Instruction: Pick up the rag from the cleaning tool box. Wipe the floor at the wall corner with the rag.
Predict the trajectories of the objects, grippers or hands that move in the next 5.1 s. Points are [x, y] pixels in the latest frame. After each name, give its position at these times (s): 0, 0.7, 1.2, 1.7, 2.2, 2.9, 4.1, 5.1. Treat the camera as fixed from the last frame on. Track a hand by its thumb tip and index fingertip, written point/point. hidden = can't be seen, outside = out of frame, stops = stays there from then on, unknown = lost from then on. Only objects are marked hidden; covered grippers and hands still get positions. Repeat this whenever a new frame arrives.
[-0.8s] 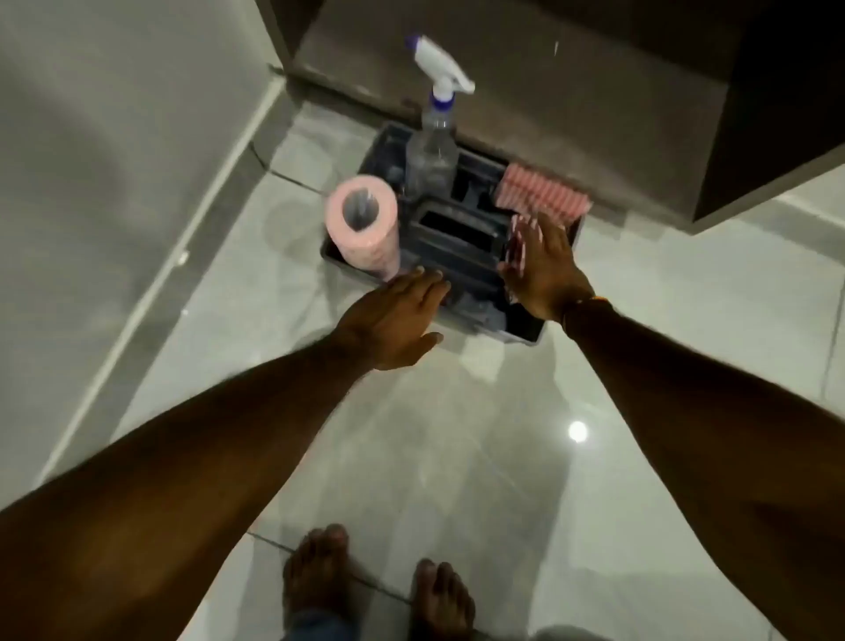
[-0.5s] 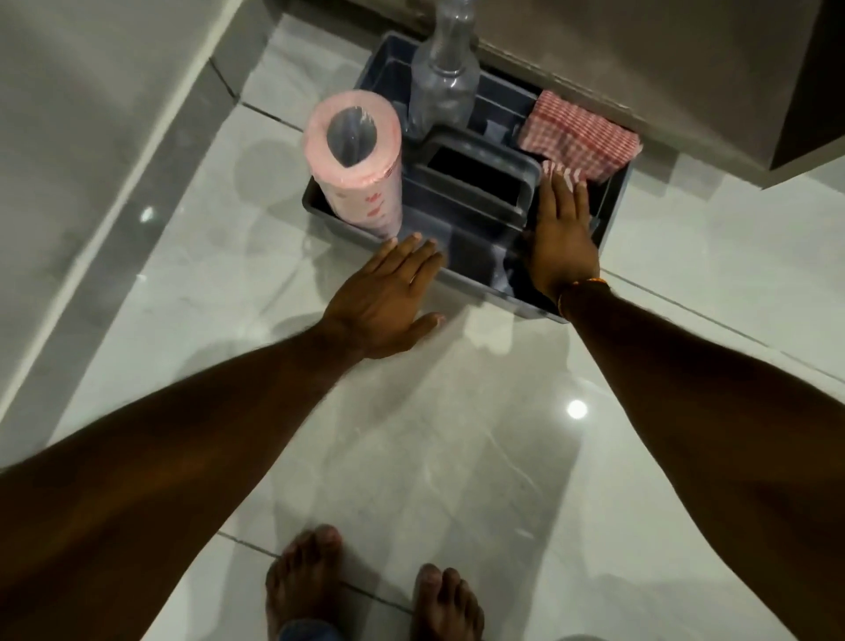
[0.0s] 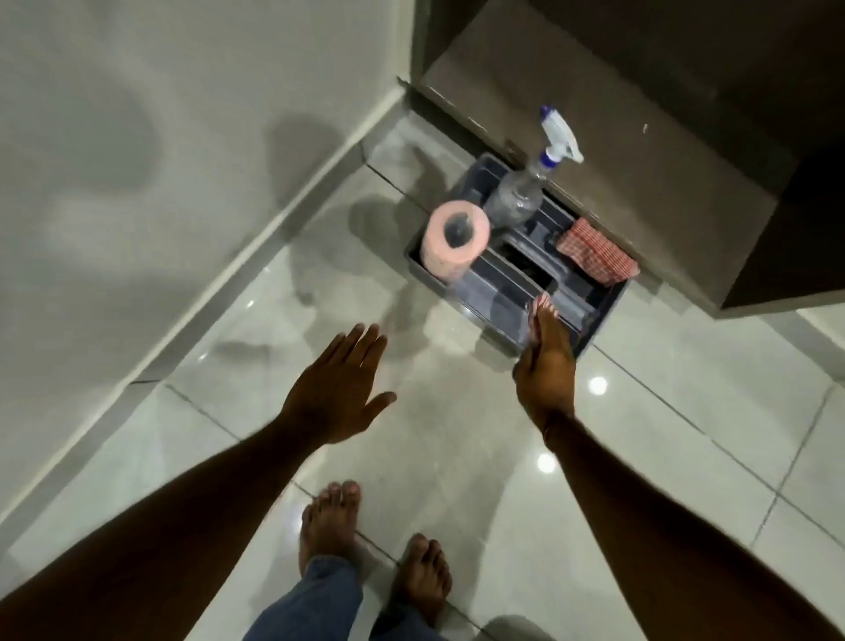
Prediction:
red and white striped rag: [541, 313] [293, 310] [344, 225] [283, 260] [235, 310] [189, 361] [295, 250] [184, 361]
left hand: [394, 389]/[378, 333] [268, 411]/[232, 384] [280, 408]/[238, 378] [278, 406]/[238, 378] [276, 409]/[237, 380] [256, 417]/[213, 397] [257, 405]/[204, 385] [248, 411]/[193, 403]
right hand: [535, 350]/[542, 306] [320, 333]/[290, 311] [334, 252]/[337, 219] [292, 296]/[279, 261] [251, 342]/[226, 311] [217, 379]/[178, 368] [278, 286]/[286, 257] [190, 408]/[179, 367]

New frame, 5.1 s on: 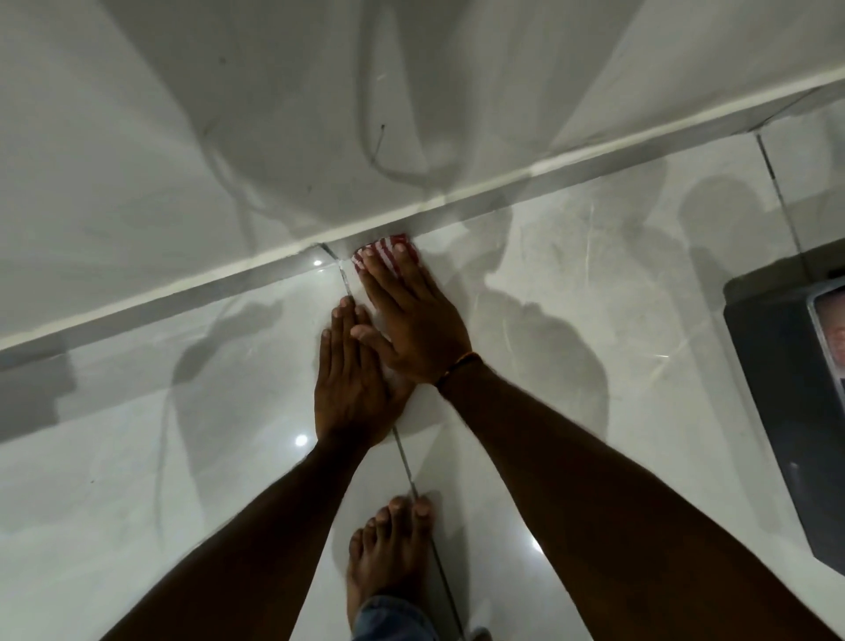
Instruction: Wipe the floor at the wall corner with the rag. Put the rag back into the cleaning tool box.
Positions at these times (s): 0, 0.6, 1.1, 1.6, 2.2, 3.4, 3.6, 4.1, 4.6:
red and white striped rag: [385, 255] [706, 159] [770, 142] [498, 224] [447, 236] [434, 240] [374, 258] [516, 328] outside
left hand: [410, 364]/[355, 312] [416, 354]/[354, 293] [416, 355]/[355, 294] [423, 358]/[357, 297] [421, 391]/[372, 342] [413, 356]/[356, 297] [407, 373]/[362, 305] [452, 451]/[416, 351] outside
right hand: [357, 321]/[371, 259] [630, 172]/[690, 152] [682, 142]/[748, 131] [419, 285]/[478, 225] [432, 286]/[424, 237] [409, 283]/[414, 244] [363, 302]/[353, 274] [534, 397]/[498, 323] outside

